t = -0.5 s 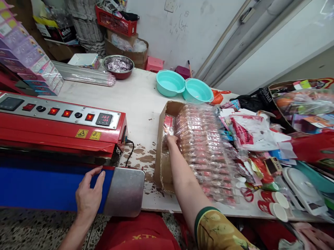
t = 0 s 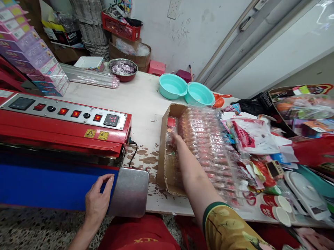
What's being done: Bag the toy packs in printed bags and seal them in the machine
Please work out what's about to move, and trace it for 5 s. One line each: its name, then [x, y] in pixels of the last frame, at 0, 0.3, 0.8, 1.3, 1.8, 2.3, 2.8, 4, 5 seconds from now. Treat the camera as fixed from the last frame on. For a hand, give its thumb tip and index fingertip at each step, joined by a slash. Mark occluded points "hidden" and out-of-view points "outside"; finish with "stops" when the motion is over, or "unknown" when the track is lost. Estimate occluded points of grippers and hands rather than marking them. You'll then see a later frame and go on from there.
clear bagged toy pack with red fries and egg: [171, 131] [177, 138] [191, 154] [186, 155] [198, 159] [150, 199] [107, 224] [115, 196] [109, 197]
left hand: [112, 178]/[112, 175] [122, 174]/[121, 170] [185, 156]/[188, 145] [183, 153]/[178, 133] [186, 161]/[178, 151] [143, 195]/[141, 177] [108, 216]/[112, 195] [104, 205]/[91, 182] [113, 206]/[111, 181]

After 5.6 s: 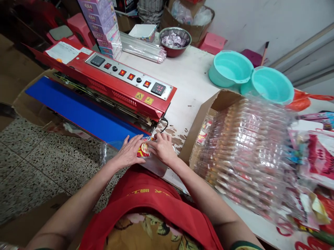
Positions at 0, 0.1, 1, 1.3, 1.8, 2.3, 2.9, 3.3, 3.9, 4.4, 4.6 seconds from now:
clear bagged toy pack with red fries and egg: [145, 149] [144, 149] [145, 147] [147, 148] [155, 150] [156, 153] [157, 155] [157, 155] [144, 142] [74, 105] [36, 84]
clear bagged toy pack with red fries and egg: [205, 132] [205, 132] [205, 132] [205, 132] [205, 132] [205, 132] [205, 132] [205, 132] [205, 132] [209, 125] [215, 121]
left hand: [144, 159]/[146, 142] [144, 159]/[146, 141] [144, 159]/[145, 141] [145, 161]/[146, 142] [152, 148]/[156, 144] [157, 144]/[156, 144] [160, 137]/[156, 132] [159, 130]/[155, 130] [143, 126]/[139, 123] unknown
right hand: [147, 148]/[146, 141] [146, 148]/[146, 142] [156, 140]/[160, 141] [159, 140]/[163, 139] [157, 142]/[165, 132] [160, 146]/[166, 137] [165, 144]/[166, 146] [163, 137]/[165, 137] [163, 121]/[167, 121] [195, 130]/[210, 128] [199, 129]/[220, 128]

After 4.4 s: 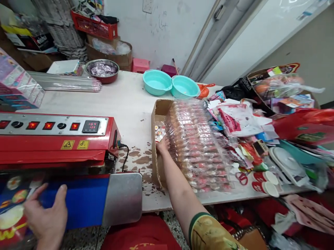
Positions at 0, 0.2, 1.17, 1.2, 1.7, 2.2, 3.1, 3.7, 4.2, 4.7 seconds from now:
clear bagged toy pack with red fries and egg: [161, 133] [163, 130] [110, 228] [108, 230] [85, 231] [37, 229] outside hidden hidden hidden
clear bagged toy pack with red fries and egg: hidden hidden hidden hidden hidden hidden [209, 189] [158, 216] [111, 226] [114, 207]
right hand: [154, 142]/[165, 135] [156, 141]/[170, 132] [127, 174]/[132, 171] [125, 176]/[130, 172] [112, 171]/[120, 168] [120, 171]/[128, 164] [221, 201]/[221, 197] [171, 173]/[171, 166] [134, 192]/[134, 187] unknown

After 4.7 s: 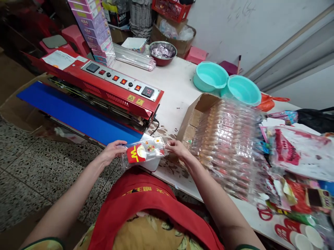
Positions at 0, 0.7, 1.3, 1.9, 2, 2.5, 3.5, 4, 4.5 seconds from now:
clear bagged toy pack with red fries and egg: [144, 151] [144, 147] [144, 148] [145, 146] [146, 145] [150, 146] [148, 155] [137, 142] [119, 132]
left hand: [128, 149]/[127, 144] [107, 143]/[100, 138] [142, 157]/[143, 143] [144, 151]/[148, 141] [144, 150]/[150, 142] [150, 146]/[152, 146] [152, 133]/[149, 132] [139, 126]/[135, 124] unknown

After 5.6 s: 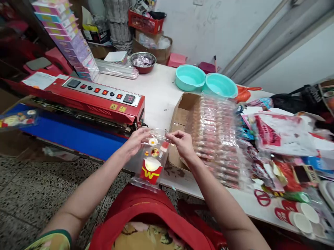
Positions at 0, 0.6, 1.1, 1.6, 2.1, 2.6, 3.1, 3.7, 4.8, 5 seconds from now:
clear bagged toy pack with red fries and egg: [153, 160] [130, 159] [129, 158] [130, 155] [133, 152] [130, 152] [132, 152] [130, 154] stops
left hand: [153, 134]/[151, 133] [140, 148]/[140, 141] [116, 153]/[111, 153] [100, 163]/[98, 166] [86, 161]/[83, 163] [131, 162]/[131, 147] [131, 163]/[130, 147] [128, 165]/[129, 149] stops
right hand: [167, 134]/[170, 137] [154, 142]/[153, 145] [147, 152]/[151, 147] [147, 150]/[153, 146] [149, 147]/[155, 144] [134, 150]/[136, 150] [149, 140]/[151, 142] [145, 145]/[145, 141] [135, 153]/[135, 153] [148, 146]/[152, 146]

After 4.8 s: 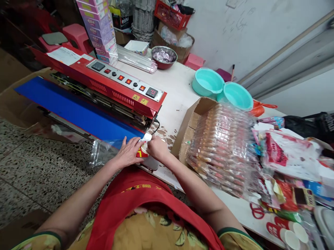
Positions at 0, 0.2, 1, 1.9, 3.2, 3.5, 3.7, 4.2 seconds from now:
clear bagged toy pack with red fries and egg: [144, 148] [147, 148] [148, 147] [144, 156] [132, 141] [115, 128] [110, 124] hidden
left hand: [143, 158]/[145, 143] [143, 158]/[145, 142] [145, 155]/[148, 145] [163, 142]/[163, 141] [136, 124]/[132, 122] [117, 114]/[108, 110] [145, 126]/[142, 119] [210, 164]/[218, 167]
right hand: [149, 147]/[149, 147] [165, 142]/[168, 144] [163, 145]/[165, 142] [157, 147]/[155, 146] [151, 122]/[155, 124] [163, 142]/[164, 141] [201, 175]/[204, 172] [227, 186]/[233, 176]

